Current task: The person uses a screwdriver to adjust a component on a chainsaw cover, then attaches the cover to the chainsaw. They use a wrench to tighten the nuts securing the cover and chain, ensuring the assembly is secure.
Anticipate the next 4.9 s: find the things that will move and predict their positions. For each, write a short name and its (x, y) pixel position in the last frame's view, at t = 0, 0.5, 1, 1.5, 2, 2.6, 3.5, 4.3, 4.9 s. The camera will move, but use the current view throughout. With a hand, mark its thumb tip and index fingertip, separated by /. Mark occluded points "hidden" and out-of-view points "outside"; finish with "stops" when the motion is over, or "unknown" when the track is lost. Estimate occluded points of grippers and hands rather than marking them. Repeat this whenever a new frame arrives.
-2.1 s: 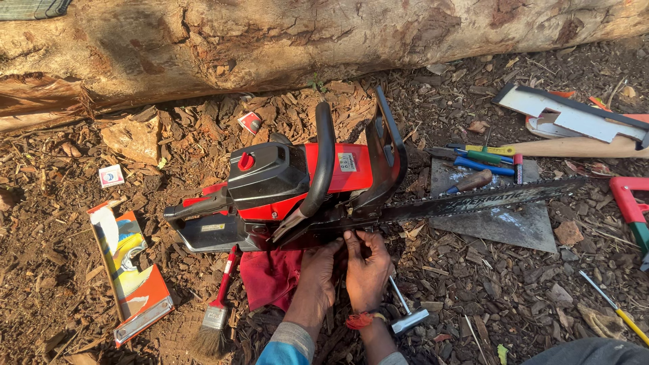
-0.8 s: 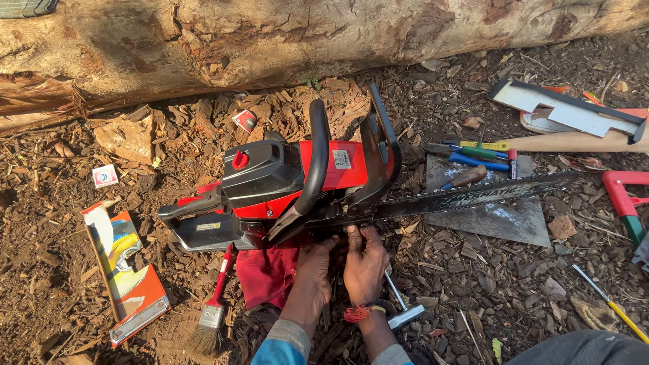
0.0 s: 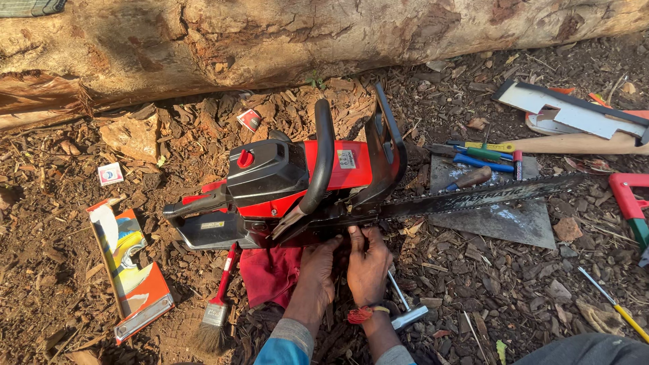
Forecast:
red and black chainsaw: (320, 187) (320, 187) (320, 187) (320, 187) (320, 187) (335, 191) (348, 187) (333, 193) (330, 193)
silver T-shaped socket wrench with screwdriver tip: (404, 302) (404, 302) (404, 302) (404, 302) (404, 302) (404, 302) (404, 302) (423, 272) (371, 300)
left hand: (338, 237)/(338, 235) (332, 230)/(343, 234) (316, 225)/(347, 238) (317, 227)/(350, 240) (317, 226)/(350, 240) (363, 248)/(367, 196) (360, 243)/(362, 180) stops
right hand: (350, 228)/(356, 233) (349, 228)/(354, 232) (351, 227)/(356, 234) (351, 227)/(357, 233) (351, 228)/(357, 233) (465, 211)/(467, 177) (483, 195)/(485, 183) (421, 256)/(417, 274) (394, 294)/(388, 298)

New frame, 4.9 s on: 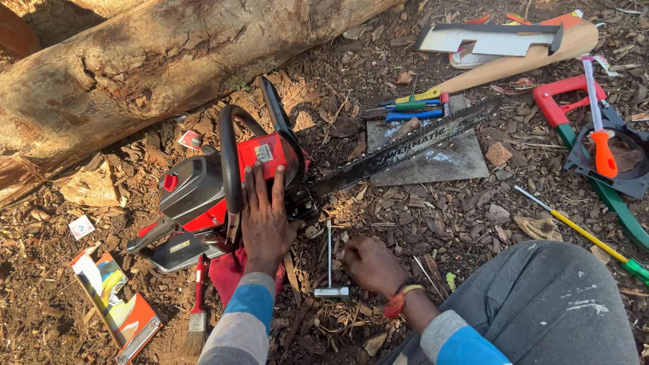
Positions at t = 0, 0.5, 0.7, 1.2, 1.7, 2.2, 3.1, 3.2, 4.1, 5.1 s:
silver T-shaped socket wrench with screwdriver tip: (330, 270) (337, 259) (338, 253) (312, 214) (335, 210) (306, 214) (300, 220) (300, 220) (305, 206) (294, 210)
right hand: (348, 259)/(346, 264) (327, 279)/(335, 281) (338, 260)/(333, 262) (312, 220)/(321, 216) (327, 208)/(320, 213) (311, 218)/(316, 216) (311, 219)/(315, 216) (312, 219)/(316, 215) (312, 216)/(316, 211) (306, 225)/(313, 211)

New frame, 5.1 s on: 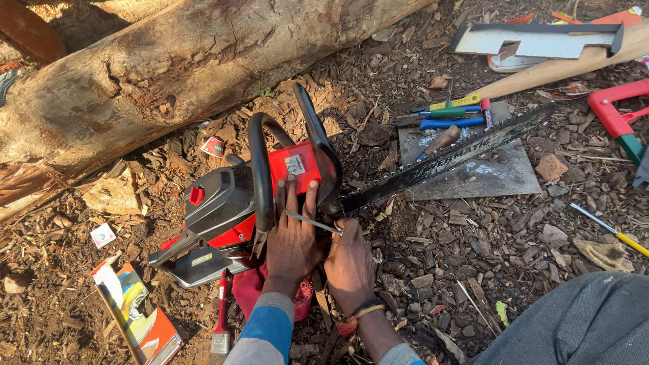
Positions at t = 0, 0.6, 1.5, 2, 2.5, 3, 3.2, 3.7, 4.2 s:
silver T-shaped socket wrench with screwdriver tip: (322, 225) (357, 227) (326, 233) (354, 212) (328, 226) (326, 231) (329, 225) (362, 229) (322, 231)
left hand: (334, 235)/(310, 180) (316, 241)/(311, 179) (331, 237)/(311, 179) (323, 238)/(312, 179) (333, 238)/(311, 181) (327, 237)/(311, 179) (330, 239)/(310, 180) (329, 238)/(311, 181) (335, 237)/(308, 180)
right hand: (336, 242)/(344, 227) (349, 230)/(348, 224) (341, 238)/(342, 228) (348, 229)/(348, 230) (344, 239)/(347, 232) (340, 236)/(346, 226) (340, 233)/(348, 226) (359, 231)/(350, 236) (338, 236)/(344, 230)

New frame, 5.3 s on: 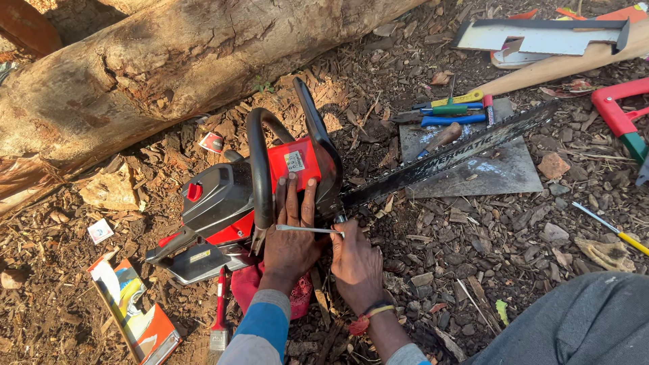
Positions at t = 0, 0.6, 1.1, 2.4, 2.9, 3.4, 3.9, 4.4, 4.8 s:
silver T-shaped socket wrench with screwdriver tip: (320, 230) (319, 229) (359, 228) (320, 233) (361, 223) (341, 222) (361, 212) (348, 214) (324, 228)
right hand: (335, 234)/(343, 230) (337, 238)/(343, 228) (355, 224)/(348, 231) (341, 241)/(340, 229) (353, 232)/(347, 226) (346, 236)/(348, 233) (351, 224)/(347, 226) (345, 232)/(349, 229) (339, 235)/(343, 226)

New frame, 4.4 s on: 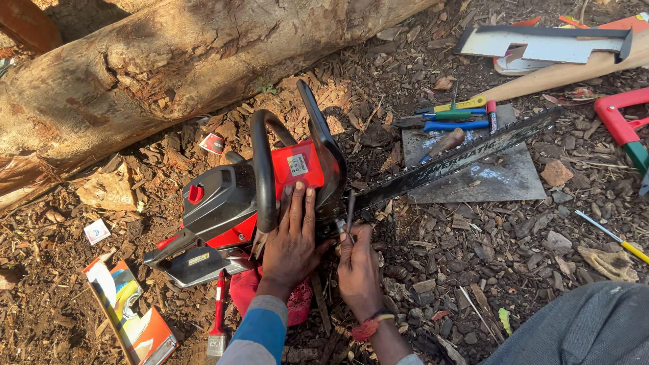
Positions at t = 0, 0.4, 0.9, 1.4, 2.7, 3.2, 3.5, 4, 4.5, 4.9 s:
silver T-shaped socket wrench with screwdriver tip: (349, 218) (325, 232) (361, 233) (312, 240) (311, 234) (354, 242) (316, 231) (298, 250) (344, 241) (304, 246)
left hand: (332, 241)/(307, 190) (332, 243)/(306, 189) (320, 240)/(305, 190) (303, 240)/(310, 244) (310, 238)/(320, 245) (308, 238)/(321, 246) (310, 240)/(321, 245) (309, 241)/(314, 240) stops
right hand: (346, 236)/(350, 234) (339, 239)/(344, 230) (343, 243)/(342, 240) (325, 252)/(329, 245) (321, 248)/(322, 237) (346, 242)/(341, 241) (327, 252)/(322, 238) (323, 258)/(326, 242) (343, 245)/(337, 248) (321, 255)/(325, 247)

